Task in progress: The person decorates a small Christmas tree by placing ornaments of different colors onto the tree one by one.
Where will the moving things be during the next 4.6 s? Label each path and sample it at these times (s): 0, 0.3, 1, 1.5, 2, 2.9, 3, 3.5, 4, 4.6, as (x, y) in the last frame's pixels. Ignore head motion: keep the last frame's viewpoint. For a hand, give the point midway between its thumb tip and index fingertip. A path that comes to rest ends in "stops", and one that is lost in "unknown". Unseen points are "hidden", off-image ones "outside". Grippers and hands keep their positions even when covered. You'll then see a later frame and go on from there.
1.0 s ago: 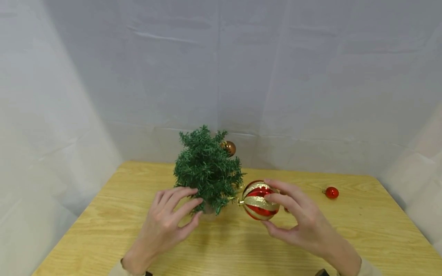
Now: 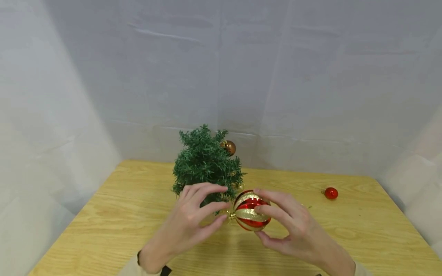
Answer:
large red and gold striped ornament: (252, 211) (253, 211) (254, 210) (252, 211) (255, 214) (263, 211) (263, 210) (265, 210) (242, 224) (244, 229)
right hand: (249, 218) (250, 218) (252, 218) (245, 214) (249, 217) (236, 212) stops

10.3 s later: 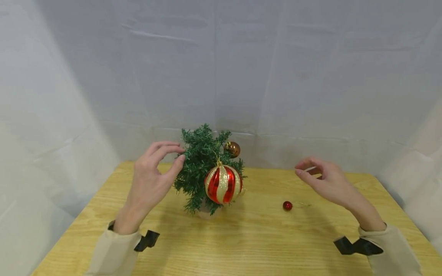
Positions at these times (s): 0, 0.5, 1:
right hand: (287, 170) (298, 176) (305, 186)

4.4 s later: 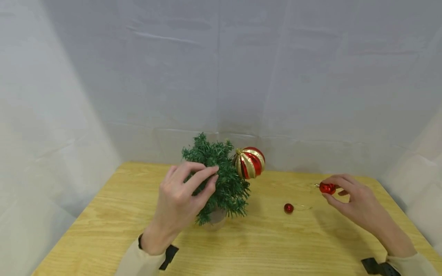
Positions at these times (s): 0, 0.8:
bright red ball ornament: (327, 187) (317, 190)
right hand: (315, 190) (305, 192)

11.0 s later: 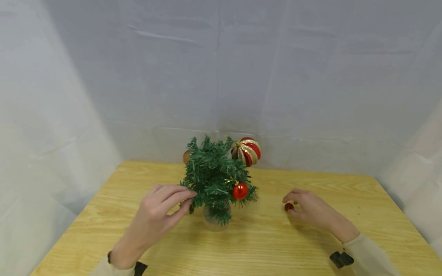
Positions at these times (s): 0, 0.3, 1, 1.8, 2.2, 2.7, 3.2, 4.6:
small green Christmas tree: (216, 179) (213, 180) (207, 178) stops
small dark red ball ornament: (289, 207) (289, 213) (293, 229) (297, 222) (295, 220) (287, 220) (275, 223) (240, 234)
left hand: (189, 196) (189, 195) (188, 194) (187, 194) (186, 192) (187, 192) (186, 192) (216, 222)
right hand: (277, 205) (276, 213) (279, 226) (285, 222) (284, 222) (278, 224) (269, 226) (240, 230)

